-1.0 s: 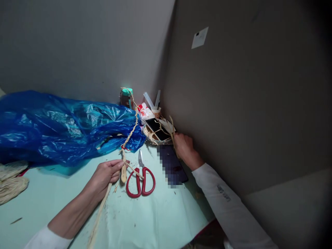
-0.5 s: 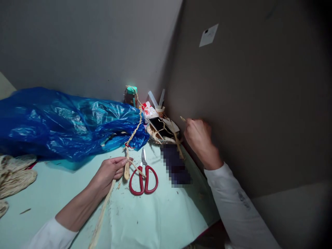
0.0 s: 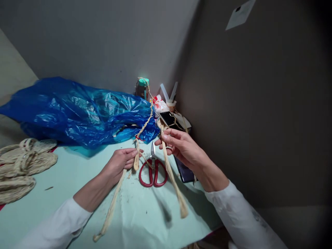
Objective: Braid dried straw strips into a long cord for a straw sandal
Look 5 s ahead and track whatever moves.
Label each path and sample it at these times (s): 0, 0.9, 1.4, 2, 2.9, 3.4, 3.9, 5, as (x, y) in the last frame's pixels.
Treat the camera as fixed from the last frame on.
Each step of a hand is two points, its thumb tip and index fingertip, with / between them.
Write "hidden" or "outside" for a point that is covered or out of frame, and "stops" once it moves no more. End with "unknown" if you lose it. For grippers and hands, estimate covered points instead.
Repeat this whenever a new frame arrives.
dried straw strip: (171, 173) (156, 181) (155, 189) (150, 191) (151, 208) (169, 190) (169, 190) (171, 195)
right hand: (163, 136)/(164, 137) (145, 149)/(146, 152) (143, 155)/(144, 156) (142, 153)/(144, 152) (136, 166)/(134, 165) (136, 152)/(134, 155) (136, 154)/(133, 158) (140, 157)/(140, 161)

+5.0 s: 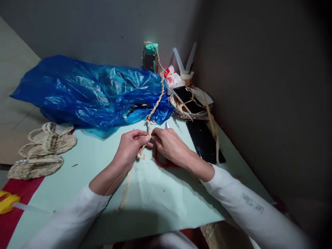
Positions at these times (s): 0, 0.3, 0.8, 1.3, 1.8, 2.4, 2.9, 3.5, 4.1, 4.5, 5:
braided straw cord: (153, 111) (153, 111) (155, 109) (157, 106) (156, 107) (155, 109) (154, 108) (154, 107) (154, 108) (155, 108) (158, 105)
dried straw strip: (190, 177) (190, 178) (193, 180) (183, 167) hidden hidden hidden (178, 165) (178, 168) (176, 173) (179, 175)
left hand: (153, 138)/(149, 136) (153, 139)/(150, 140) (150, 139)/(150, 145) (151, 133)/(151, 134) (156, 137)/(154, 140) (156, 138)/(153, 145) (153, 136)/(154, 139) (154, 137)/(152, 134) (146, 139)/(147, 144) (153, 151)/(156, 153) (158, 138)/(158, 134)
right hand: (153, 138)/(154, 142) (152, 134)/(153, 141) (154, 135)/(152, 139) (155, 134)/(155, 138) (159, 136)/(156, 143) (157, 144)/(156, 141) (156, 147)/(152, 146) (150, 133)/(147, 139) (152, 138)/(154, 148) (151, 139)/(155, 145) (152, 138)/(148, 143)

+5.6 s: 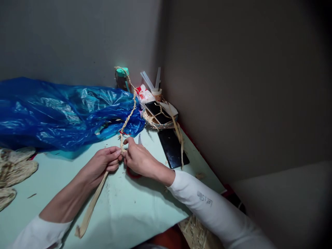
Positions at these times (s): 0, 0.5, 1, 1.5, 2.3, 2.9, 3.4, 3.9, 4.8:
braided straw cord: (127, 121) (125, 123) (125, 122) (123, 123) (121, 125) (123, 124) (123, 125) (123, 125) (120, 125)
dried straw strip: (148, 173) (150, 167) (149, 166) (151, 170) (159, 177) hidden hidden hidden hidden
dried straw strip: (178, 132) (178, 133) (169, 134) (141, 153) (159, 145) (159, 147) (159, 148) (159, 148) (160, 145)
left hand: (126, 152)/(121, 157) (124, 152)/(120, 159) (125, 152)/(120, 159) (124, 153)/(122, 158) (124, 152)/(124, 157) (125, 152)/(126, 155) (125, 153)/(128, 154) (127, 153)/(130, 154) (123, 154)/(122, 157)
right hand: (125, 155)/(124, 146) (190, 141)/(176, 140) (168, 138)/(163, 140) (133, 127)/(138, 132) (131, 147)/(132, 157) (138, 165)/(137, 163) (139, 168)/(136, 163) (136, 169)/(135, 167) (130, 156)/(135, 164)

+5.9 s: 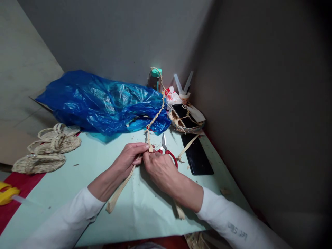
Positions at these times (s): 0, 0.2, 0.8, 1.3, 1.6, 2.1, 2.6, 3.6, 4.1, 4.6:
left hand: (152, 148)/(147, 154) (152, 151)/(152, 151) (150, 150)/(151, 152) (148, 147)/(146, 153) (148, 148)/(150, 147) (149, 153)/(152, 145) (148, 151)/(147, 145) (148, 156)/(149, 157) (157, 146)/(154, 150) (154, 151)/(151, 152)
right hand: (152, 160)/(148, 157) (152, 162)/(147, 162) (148, 148)/(151, 148) (149, 152)/(148, 153) (153, 149)/(146, 150) (146, 148)/(146, 146) (153, 150)/(152, 157) (148, 147)/(150, 154) (152, 147)/(152, 153) (159, 154)/(155, 150)

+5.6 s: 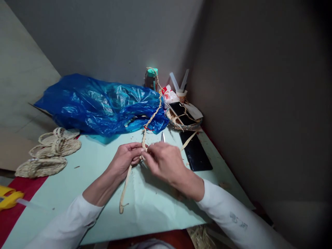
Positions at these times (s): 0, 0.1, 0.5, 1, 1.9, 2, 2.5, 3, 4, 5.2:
left hand: (148, 151)/(148, 149) (148, 150)/(148, 149) (148, 151)/(143, 145) (144, 152)/(143, 154) (148, 150)/(147, 152) (151, 150)/(147, 147) (146, 151)/(146, 149) (149, 148)/(148, 151) (148, 150)/(145, 152) (148, 152)/(146, 150)
right hand: (145, 154)/(149, 154) (148, 146)/(150, 149) (148, 150)/(150, 159) (147, 150)/(149, 155) (149, 148)/(147, 153) (149, 148)/(147, 152) (150, 149)/(149, 156) (150, 149)/(147, 150) (148, 169)/(143, 159) (151, 153)/(150, 157)

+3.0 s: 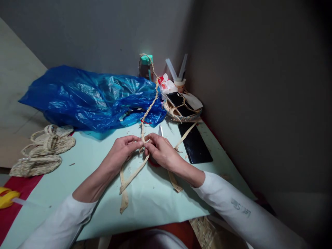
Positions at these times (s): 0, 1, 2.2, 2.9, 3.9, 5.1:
left hand: (145, 143)/(144, 145) (143, 144)/(140, 147) (143, 146)/(142, 144) (141, 152)/(140, 160) (146, 146)/(144, 145) (143, 150)/(146, 148)
right hand: (146, 144)/(143, 145) (145, 164)/(139, 154) (146, 147)/(146, 152) (146, 146)/(148, 150) (146, 147)/(147, 151) (140, 148)/(142, 153)

